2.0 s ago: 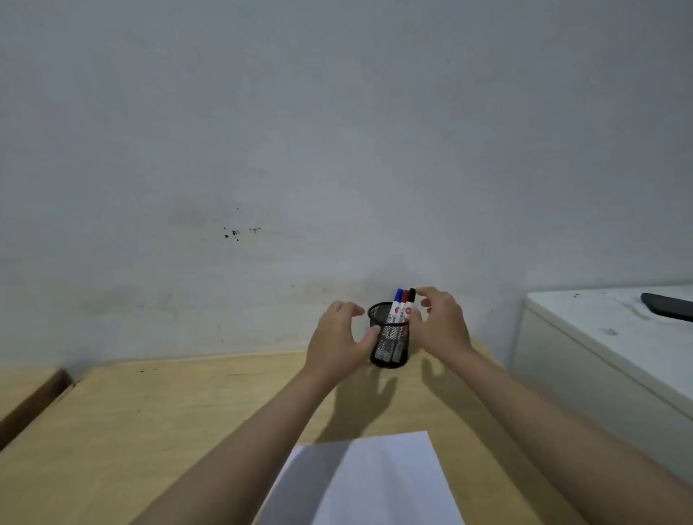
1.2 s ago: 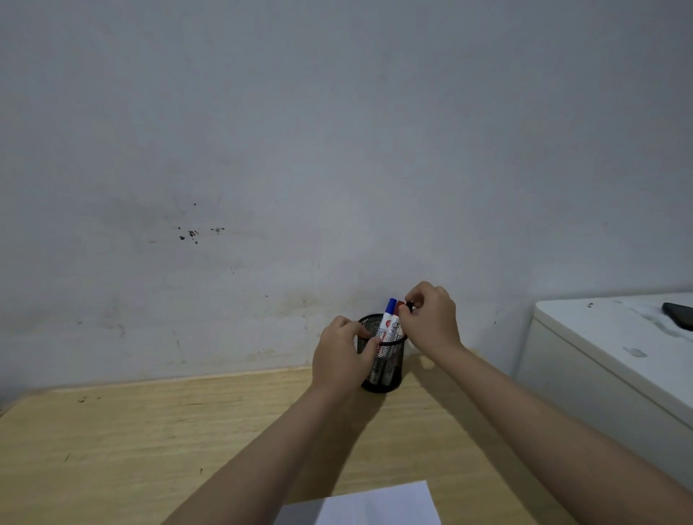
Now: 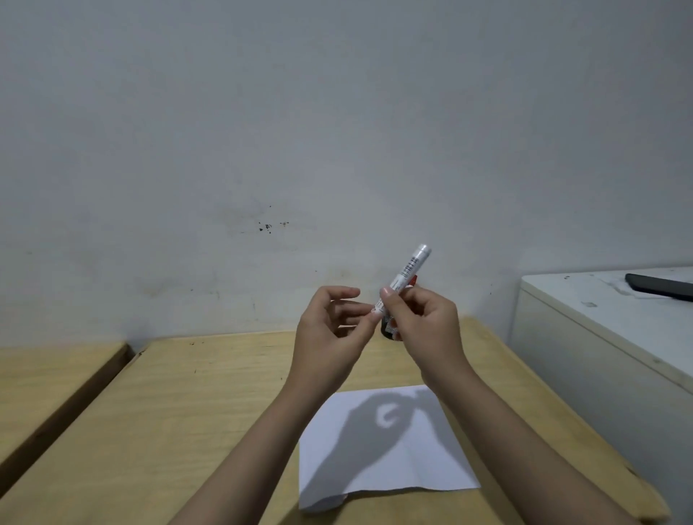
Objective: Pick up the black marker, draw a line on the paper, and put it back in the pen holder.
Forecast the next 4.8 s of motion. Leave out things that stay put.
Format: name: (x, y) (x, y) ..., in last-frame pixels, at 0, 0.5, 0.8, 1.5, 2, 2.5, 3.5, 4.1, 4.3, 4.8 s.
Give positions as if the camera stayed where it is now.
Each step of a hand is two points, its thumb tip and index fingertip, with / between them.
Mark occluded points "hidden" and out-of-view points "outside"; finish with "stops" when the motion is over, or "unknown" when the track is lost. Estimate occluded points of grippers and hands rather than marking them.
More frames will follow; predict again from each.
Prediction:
black marker: (398, 284) (394, 303) (387, 307) (377, 315) (366, 312) (384, 313) (352, 352) (338, 380) stops
black marker cap: (381, 317) (357, 336) (354, 340) (337, 334) (334, 339) (304, 342) (311, 374) stops
left hand: (382, 315)/(361, 296) (360, 342)/(363, 335) (353, 348)/(351, 345) (340, 333)/(339, 338) (331, 331)/(328, 363) (312, 346)/(308, 336) (321, 426)/(310, 397) (312, 427)/(303, 399) stops
right hand: (384, 285)/(382, 307) (369, 304)/(368, 326) (362, 313)/(361, 330) (354, 310)/(350, 331) (343, 314)/(339, 331) (359, 315)/(354, 327) (315, 356)/(322, 354) (314, 377)/(327, 384) (310, 381)/(323, 387) (309, 386)/(321, 389)

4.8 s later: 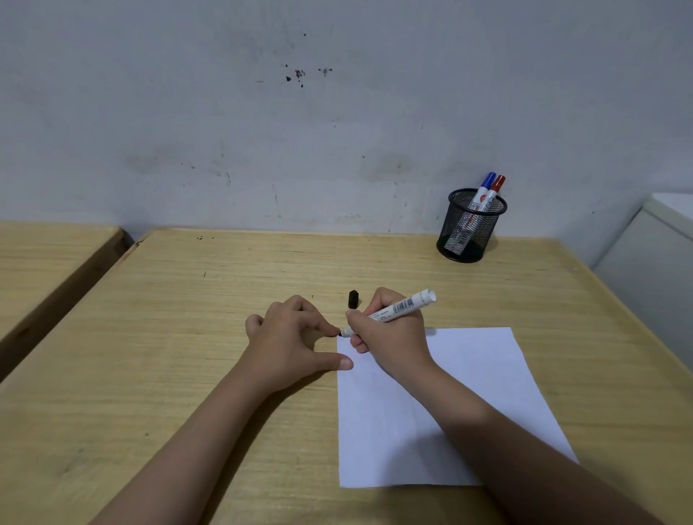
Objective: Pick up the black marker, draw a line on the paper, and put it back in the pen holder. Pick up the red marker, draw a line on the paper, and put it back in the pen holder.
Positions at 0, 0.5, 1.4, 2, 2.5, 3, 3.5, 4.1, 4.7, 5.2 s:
black marker: (388, 314) (421, 308) (523, 278) (535, 282) (480, 256) (543, 164) (485, 215) stops
red marker: (479, 214) (479, 214) (479, 214) (479, 214) (479, 214) (479, 214) (479, 214) (479, 216) (515, 179) (536, 222)
black marker cap: (353, 299) (353, 299) (425, 281) (440, 288) (449, 244) (576, 128) (499, 180) stops
red marker cap: (498, 183) (498, 183) (498, 183) (498, 183) (498, 183) (498, 183) (498, 183) (497, 179) (537, 189) (511, 220)
left hand: (357, 364)/(343, 336) (357, 366)/(345, 309) (425, 292)/(415, 278) (441, 299)/(434, 283) (451, 236)/(454, 228) (478, 196)/(466, 186) (481, 203)/(466, 195) (481, 202)/(463, 195) (506, 175)/(506, 172) (520, 240)/(494, 201)
right hand: (352, 314)/(370, 322) (381, 287)/(401, 304) (452, 245)/(488, 275) (451, 245)/(480, 279) (460, 262)/(465, 234) (559, 141)/(582, 116) (499, 190)/(512, 165) (501, 186)/(503, 176) (536, 190)/(555, 187) (546, 196)/(518, 230)

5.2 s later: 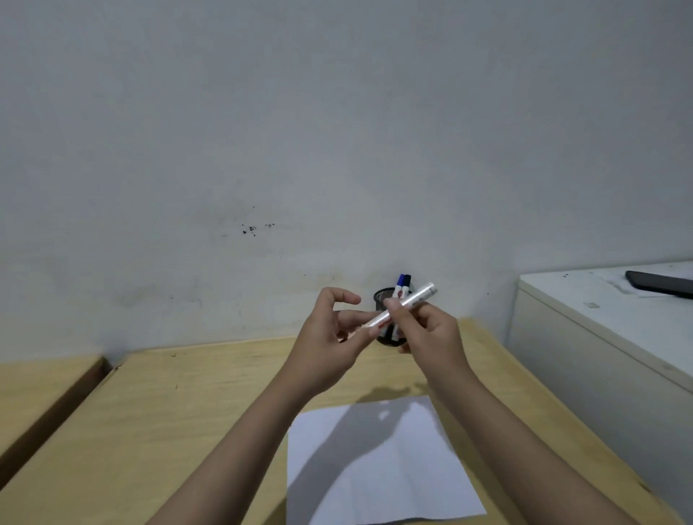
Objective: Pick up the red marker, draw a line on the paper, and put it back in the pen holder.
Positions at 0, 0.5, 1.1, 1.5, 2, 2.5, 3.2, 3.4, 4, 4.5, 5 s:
red marker: (388, 314) (407, 327) (421, 327) (401, 349) (342, 370) (329, 400) (327, 400) (334, 396) (363, 364) (396, 358) (405, 356)
red marker cap: (385, 312) (355, 344) (314, 366) (301, 390) (302, 393) (302, 393) (302, 393) (302, 393) (318, 378) (337, 361) (344, 364)
left hand: (378, 326)/(359, 305) (353, 349)/(358, 346) (321, 368)/(322, 362) (303, 393)/(306, 374) (306, 446)/(297, 406) (300, 446)/(295, 418) (297, 441)/(295, 417) (297, 441)/(294, 417) (304, 394)/(310, 390) (331, 364)/(333, 356) (346, 371)/(341, 361)
right hand: (389, 298)/(389, 319) (368, 319)/(362, 341) (383, 323)/(382, 338) (368, 353)/(368, 367) (298, 377)/(317, 380) (301, 397)/(316, 414) (300, 402)/(313, 416) (306, 388)/(320, 407) (339, 344)/(342, 364) (358, 338)/(364, 362) (358, 337)/(371, 362)

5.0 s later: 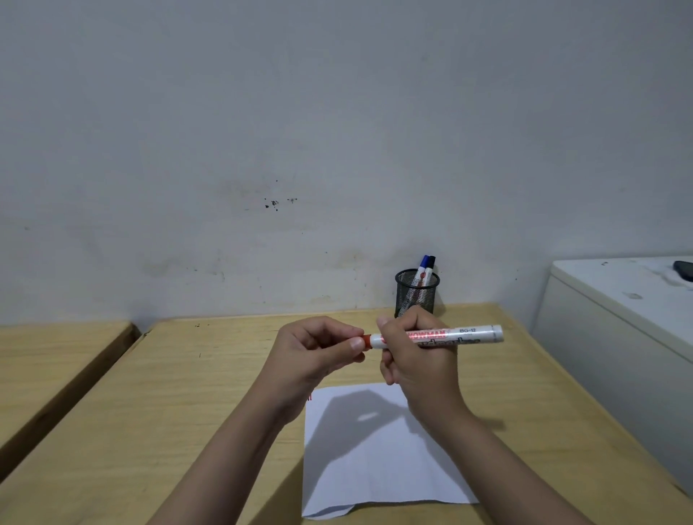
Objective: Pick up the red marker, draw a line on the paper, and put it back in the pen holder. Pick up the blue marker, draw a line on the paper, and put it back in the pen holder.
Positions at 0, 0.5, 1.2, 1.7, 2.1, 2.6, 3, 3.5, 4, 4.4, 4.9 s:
red marker: (430, 338) (375, 303) (448, 232) (424, 288) stops
blue marker: (415, 285) (415, 285) (415, 285) (415, 285) (416, 283) (418, 269) (391, 267) (402, 387) (421, 398) (447, 362) (436, 358)
red marker cap: (365, 342) (342, 312) (467, 205) (433, 262) stops
blue marker cap: (424, 261) (424, 261) (424, 261) (424, 261) (422, 261) (426, 244) (410, 294) (352, 434) (366, 440) (337, 410) (317, 366)
left hand: (367, 350)/(363, 339) (343, 311)/(342, 310) (409, 277)/(403, 273) (417, 280)/(405, 275) (416, 281)/(406, 275) (409, 278)/(403, 272) (402, 274)/(385, 262) (385, 416)/(381, 402) (366, 443)/(372, 441) (342, 410)/(345, 410) (315, 369)/(323, 364)
right hand: (381, 316)/(394, 342) (362, 307)/(381, 325) (453, 223)/(470, 197) (429, 270)/(438, 254) (427, 254)/(425, 254) (422, 247)/(420, 240) (415, 307)/(418, 301) (398, 370)/(399, 395) (385, 402)/(382, 417) (411, 363)/(404, 374) (398, 356)/(399, 373)

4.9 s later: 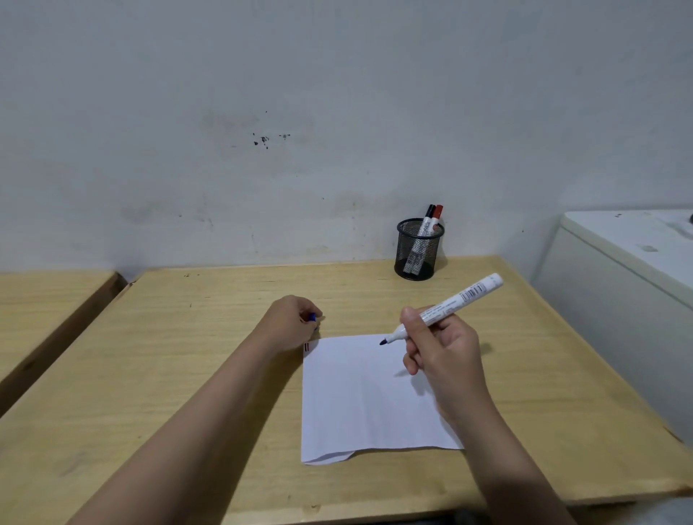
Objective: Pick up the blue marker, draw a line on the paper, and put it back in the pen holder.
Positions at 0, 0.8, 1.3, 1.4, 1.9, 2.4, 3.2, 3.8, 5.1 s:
blue marker: (443, 310) (352, 324) (347, 324) (348, 323) (362, 320) (402, 292) (453, 282) (383, 266) (433, 228)
blue marker cap: (314, 317) (310, 319) (310, 319) (310, 319) (310, 319) (322, 310) (373, 282) (348, 263) (444, 206)
left hand: (312, 320)/(320, 315) (320, 377)/(311, 341) (318, 373)/(311, 342) (318, 374)/(311, 341) (319, 372)/(307, 327) (327, 312)/(329, 310) (373, 286)/(368, 278) (357, 261)/(354, 255) (416, 227)/(404, 223)
right hand: (403, 307)/(403, 325) (317, 322)/(335, 331) (315, 326)/(331, 332) (316, 327)/(330, 333) (327, 312)/(341, 324) (365, 273)/(382, 291) (377, 257)/(411, 281) (370, 278)/(384, 256) (433, 218)/(445, 198)

